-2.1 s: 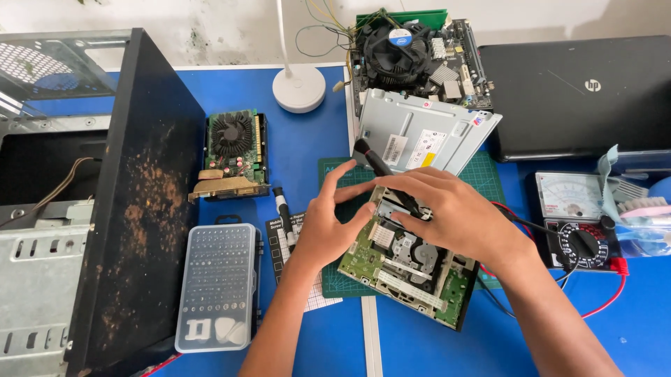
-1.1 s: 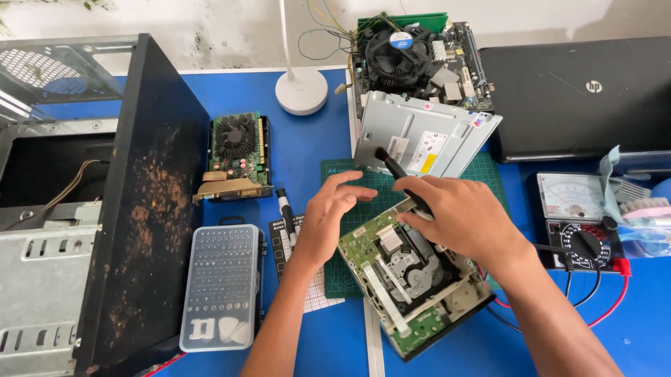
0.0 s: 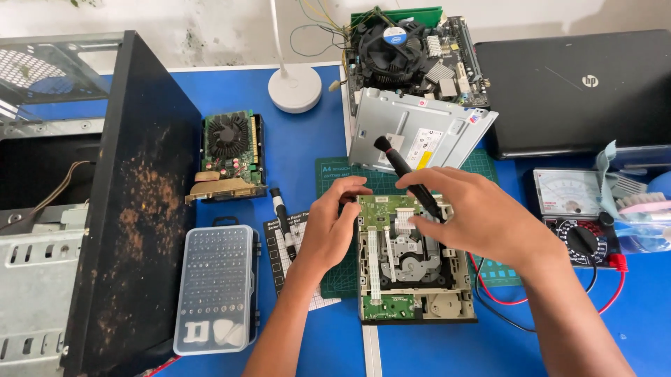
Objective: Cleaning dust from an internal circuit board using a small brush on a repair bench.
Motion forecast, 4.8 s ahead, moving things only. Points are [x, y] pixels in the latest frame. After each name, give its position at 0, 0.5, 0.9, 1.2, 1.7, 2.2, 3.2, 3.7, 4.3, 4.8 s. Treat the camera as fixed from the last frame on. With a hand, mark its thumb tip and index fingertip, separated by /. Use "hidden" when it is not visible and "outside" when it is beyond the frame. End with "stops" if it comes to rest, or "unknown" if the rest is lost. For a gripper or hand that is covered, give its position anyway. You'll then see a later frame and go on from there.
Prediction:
small black brush: [409, 177] [400, 194] [394, 198] [395, 201] [394, 211] [394, 212] [408, 198] [408, 200] [418, 189] [435, 184]
right hand: [421, 223]/[401, 186] [394, 207]/[387, 185] [388, 208]/[385, 195] [385, 208]/[382, 203] [382, 216]/[389, 218] [381, 219]/[387, 216] [395, 198]/[406, 203] [393, 200]/[406, 212] [407, 182]/[414, 193] [427, 174]/[433, 189]

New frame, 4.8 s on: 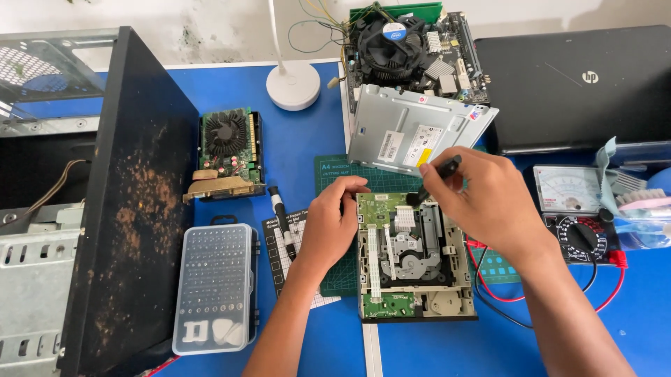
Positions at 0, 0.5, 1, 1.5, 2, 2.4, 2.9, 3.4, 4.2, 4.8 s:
small black brush: [434, 180] [427, 184] [417, 182] [399, 201] [395, 198] [394, 205] [394, 208] [392, 197] [394, 194] [394, 205]
right hand: [426, 170]/[433, 185] [415, 178]/[422, 183] [405, 186]/[410, 185] [391, 196]/[396, 208] [384, 199]/[384, 201] [384, 198]/[385, 208] [379, 201]/[396, 222] [381, 200]/[381, 203] [386, 196]/[386, 197] [384, 197]/[391, 215]

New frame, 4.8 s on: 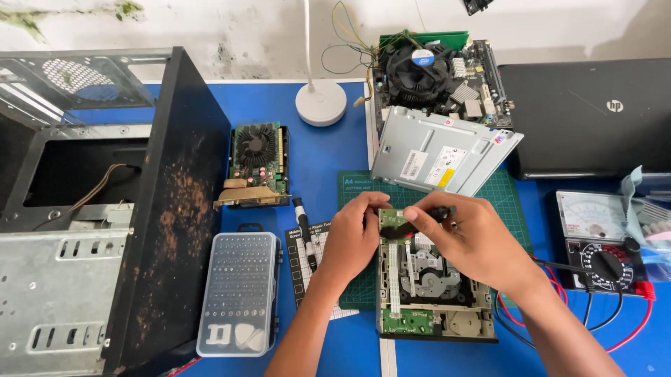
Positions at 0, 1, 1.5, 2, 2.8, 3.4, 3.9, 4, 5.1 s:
small black brush: [417, 222] [417, 206] [423, 221] [420, 226] [420, 204] [419, 213] [420, 211] [428, 200] [432, 209]
right hand: [409, 214]/[413, 231] [417, 207]/[411, 203] [416, 208]/[420, 223] [413, 212]/[420, 233] [414, 215]/[411, 194] [407, 217]/[407, 221] [412, 211]/[415, 224] [420, 201]/[422, 199] [420, 206]/[425, 212]

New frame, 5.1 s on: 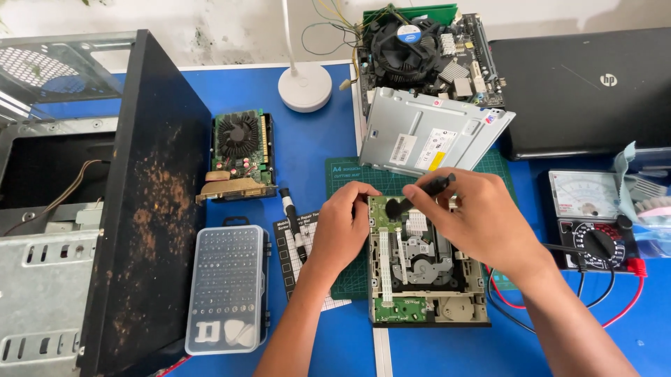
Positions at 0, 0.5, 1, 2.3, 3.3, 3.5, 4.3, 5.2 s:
small black brush: [420, 195] [443, 185] [455, 185] [417, 211] [416, 199] [408, 219] [409, 216] [405, 209]
right hand: [409, 193]/[413, 198] [429, 181]/[432, 192] [436, 184]/[453, 198] [406, 221]/[398, 210] [409, 209]/[399, 196] [401, 229]/[386, 220] [401, 228]/[387, 215] [396, 217]/[385, 211]

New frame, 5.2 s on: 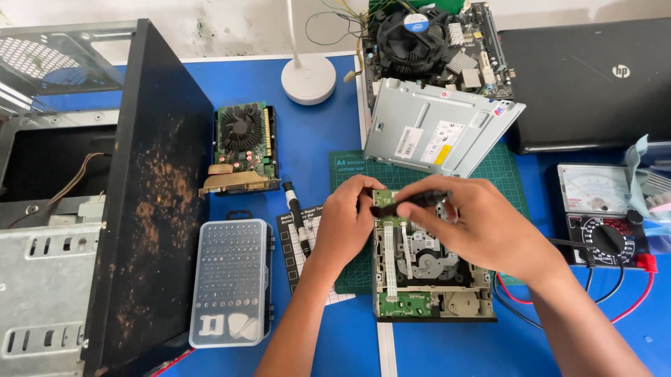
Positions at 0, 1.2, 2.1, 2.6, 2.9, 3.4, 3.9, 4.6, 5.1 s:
small black brush: [411, 203] [414, 198] [414, 193] [414, 196] [409, 187] [409, 190] [415, 202] [415, 199] [414, 195]
right hand: [402, 211]/[390, 205] [402, 204]/[401, 207] [404, 197]/[400, 192] [405, 195]/[405, 205] [405, 192]/[399, 181] [403, 197]/[400, 186] [405, 199]/[440, 225] [404, 196]/[408, 206] [406, 198]/[405, 200]

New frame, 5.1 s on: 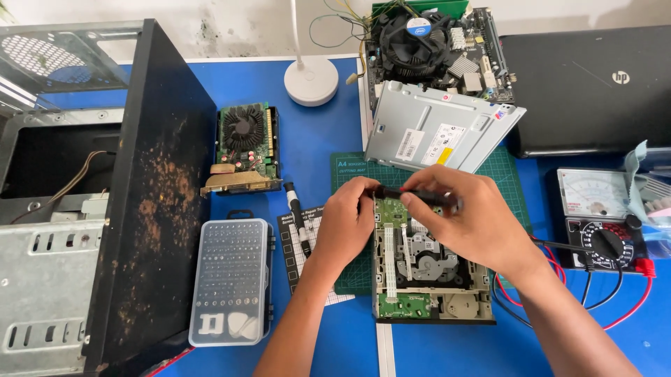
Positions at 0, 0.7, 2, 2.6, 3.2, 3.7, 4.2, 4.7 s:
small black brush: [414, 196] [416, 193] [416, 196] [415, 201] [423, 201] [429, 198] [430, 198] [431, 187]
right hand: [406, 199]/[405, 200] [394, 200]/[389, 187] [393, 205]/[391, 202] [394, 208]/[403, 218] [402, 209]/[408, 221] [402, 205]/[418, 227] [403, 205]/[415, 223] [411, 191]/[412, 194]

